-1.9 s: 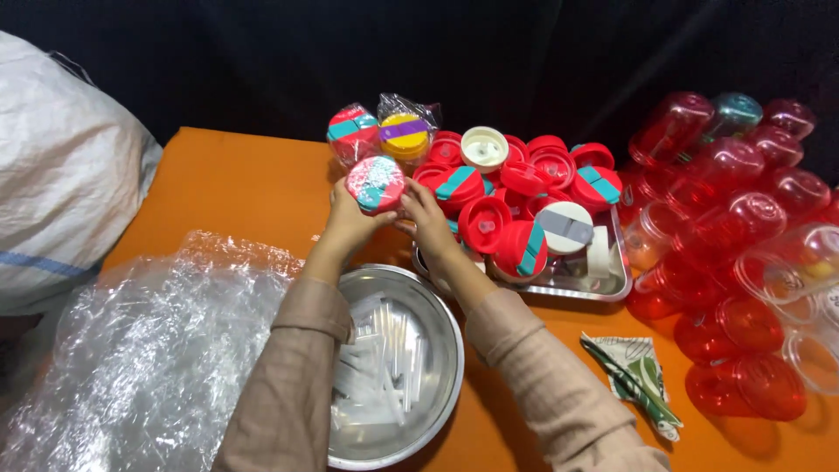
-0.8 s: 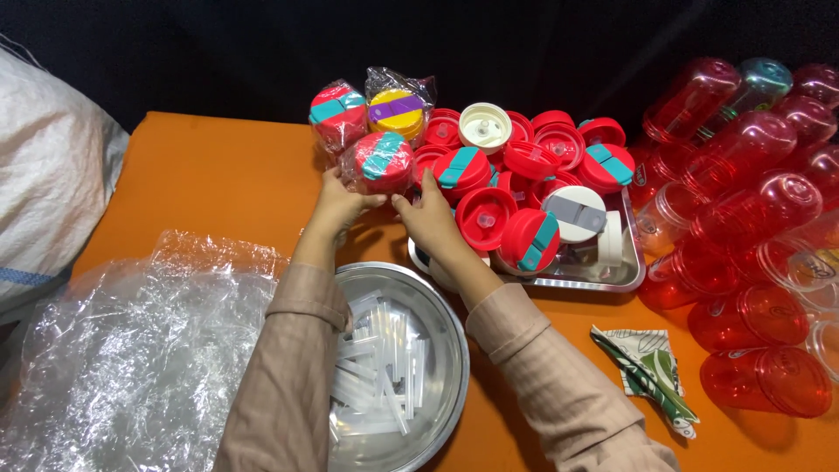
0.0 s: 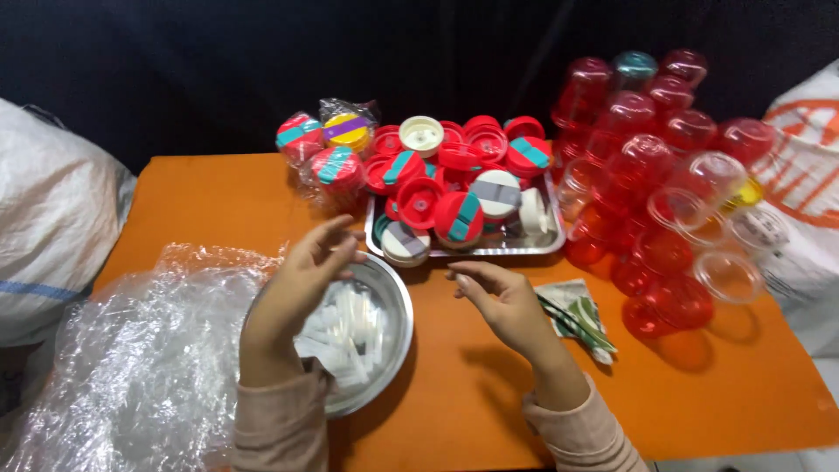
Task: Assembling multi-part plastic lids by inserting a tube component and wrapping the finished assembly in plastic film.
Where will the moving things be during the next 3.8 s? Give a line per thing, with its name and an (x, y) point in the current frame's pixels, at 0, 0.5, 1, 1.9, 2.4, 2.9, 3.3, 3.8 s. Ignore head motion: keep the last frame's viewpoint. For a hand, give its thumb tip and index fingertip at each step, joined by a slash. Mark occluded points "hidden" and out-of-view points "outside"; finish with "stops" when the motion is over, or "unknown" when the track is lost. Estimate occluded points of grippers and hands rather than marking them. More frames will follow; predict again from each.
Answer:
translucent red cup with white logo: (669, 305) (669, 305) (669, 305) (487, 279) (469, 275) (479, 283) (470, 275) (476, 279)
green and white patterned cloth: (573, 317) (573, 317) (573, 317) (573, 317) (500, 278) (474, 247) (455, 298) (446, 297)
left hand: (353, 246)/(351, 217) (516, 314)/(516, 290) (553, 319)/(543, 271) (478, 288)/(455, 260) (434, 266)/(470, 255) (455, 259)/(487, 255) (438, 261)/(481, 257) (446, 268)/(488, 266)
right hand: (462, 279)/(449, 265) (565, 315)/(551, 312) (581, 317)/(608, 303) (559, 331)/(561, 294) (529, 318)/(505, 302) (510, 287)/(495, 278) (483, 337)/(470, 321) (464, 368)/(457, 322)

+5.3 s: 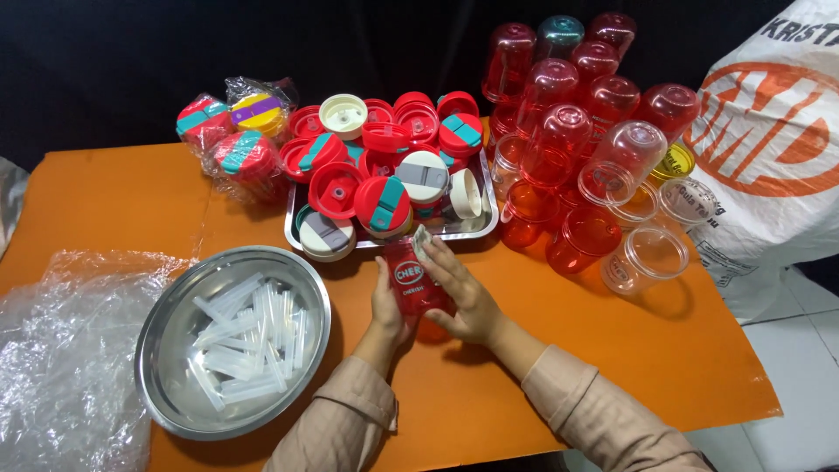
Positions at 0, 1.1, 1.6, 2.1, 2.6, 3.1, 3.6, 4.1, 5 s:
green and white patterned cloth: (426, 246) (424, 260) (421, 271) (426, 250) (420, 261) (415, 267) (428, 256) (428, 265) (412, 276)
left hand: (377, 252)/(416, 246) (359, 256)/(404, 243) (393, 265)/(441, 258) (372, 258)/(414, 243) (384, 253)/(428, 246) (387, 251)/(428, 248) (382, 253)/(422, 244) (379, 254)/(429, 245) (390, 252)/(437, 251)
right hand: (425, 316)/(418, 262) (424, 333)/(416, 274) (432, 334)/(411, 296) (434, 310)/(419, 268) (428, 323)/(414, 281) (423, 318)/(407, 287) (425, 311)/(419, 268) (423, 326)/(422, 272) (400, 345)/(403, 295)

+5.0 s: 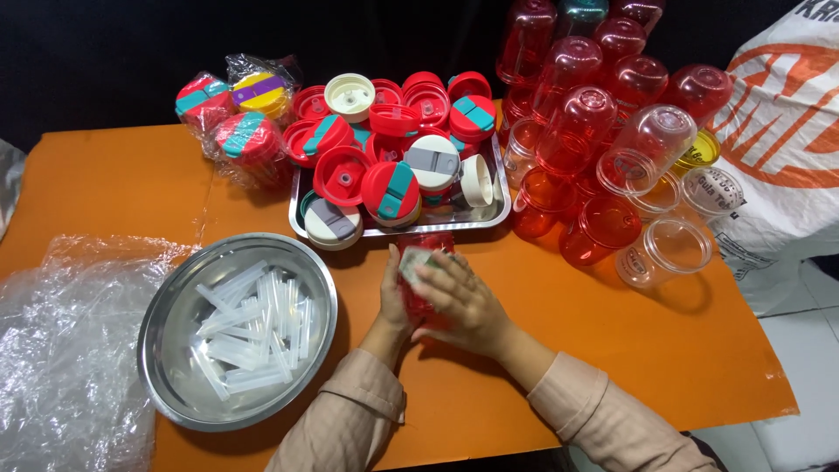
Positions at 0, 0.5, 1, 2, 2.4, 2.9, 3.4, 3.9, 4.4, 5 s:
translucent red cup with white logo: (425, 275) (418, 258) (421, 254) (426, 270) (414, 272) (411, 277) (413, 270) (434, 255) (437, 257) (417, 254)
green and white patterned cloth: (418, 266) (414, 265) (420, 260) (413, 280) (438, 262) (431, 272) (440, 267) (479, 262) (465, 257) (451, 275)
left hand: (395, 240)/(445, 239) (380, 240)/(432, 248) (390, 257)/(424, 243) (399, 258)/(423, 245) (373, 251)/(420, 234) (378, 243)/(433, 238) (387, 241)/(441, 239) (392, 245)/(436, 236) (416, 252)/(441, 246) (384, 245)/(420, 239)
right hand: (405, 336)/(409, 286) (406, 331)/(406, 291) (408, 319)/(402, 282) (412, 334)/(404, 297) (444, 312)/(429, 249) (425, 339)/(424, 269) (427, 329)/(434, 254) (444, 298)/(480, 239) (440, 286)/(460, 252) (459, 289)/(439, 274)

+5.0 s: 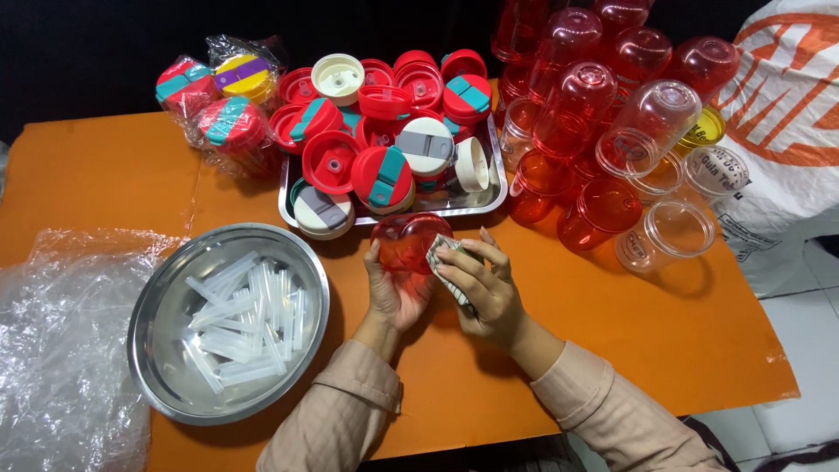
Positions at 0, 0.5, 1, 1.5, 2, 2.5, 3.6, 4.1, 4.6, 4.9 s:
translucent red cup with white logo: (413, 245) (414, 247) (420, 253) (418, 245) (423, 243) (420, 264) (423, 269) stops
green and white patterned cloth: (447, 267) (445, 274) (442, 276) (428, 278) (426, 272) (418, 276) (437, 270) (437, 271) (433, 256) (437, 257)
left hand: (379, 236)/(416, 230) (381, 238)/(419, 231) (387, 243)/(426, 232) (387, 244)/(417, 231) (395, 247)/(412, 233) (392, 250)/(420, 243) (407, 249)/(432, 235) (404, 245)/(433, 230) (401, 249)/(437, 230) (384, 239)/(439, 232)
right hand: (456, 281)/(435, 267) (443, 296)/(431, 275) (440, 301)/(429, 277) (430, 304)/(412, 278) (424, 299)/(411, 269) (403, 321)/(401, 276) (422, 318)/(421, 264) (421, 321)/(419, 265) (416, 318)/(413, 269) (427, 324)/(418, 272)

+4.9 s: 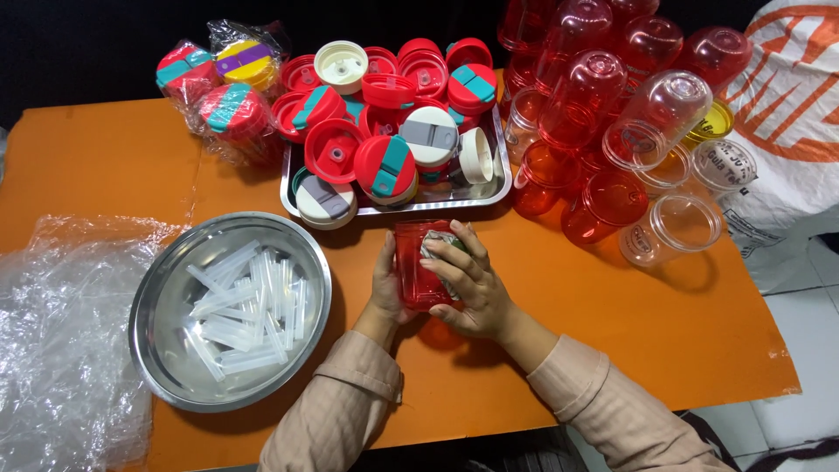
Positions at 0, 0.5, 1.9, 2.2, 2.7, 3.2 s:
green and white patterned cloth: (440, 248) (432, 242) (452, 233) (439, 239) (454, 234) (457, 242)
left hand: (388, 230)/(443, 223) (381, 227)/(428, 220) (397, 229)/(441, 230) (396, 232)/(433, 229) (387, 226)/(432, 223) (410, 248)/(426, 216)
right hand: (429, 315)/(421, 263) (419, 312)/(417, 258) (452, 242)/(446, 232) (435, 240)/(430, 231) (451, 229)/(445, 227) (453, 237)/(442, 233)

